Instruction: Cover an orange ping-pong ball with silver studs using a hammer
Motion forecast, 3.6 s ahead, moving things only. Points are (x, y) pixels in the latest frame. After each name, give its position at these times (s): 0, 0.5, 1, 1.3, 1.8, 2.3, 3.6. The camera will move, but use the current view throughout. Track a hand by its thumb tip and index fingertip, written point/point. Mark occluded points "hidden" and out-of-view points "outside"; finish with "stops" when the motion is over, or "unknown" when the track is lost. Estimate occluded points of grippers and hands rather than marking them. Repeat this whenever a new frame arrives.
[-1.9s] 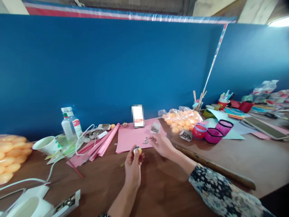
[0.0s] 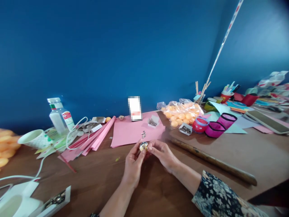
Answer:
right hand: (150, 147)/(150, 150) (149, 148)/(150, 150) (149, 148)/(150, 151) (149, 149)/(150, 152) (150, 149)/(151, 151) (148, 152)/(149, 148) (149, 150)/(146, 141)

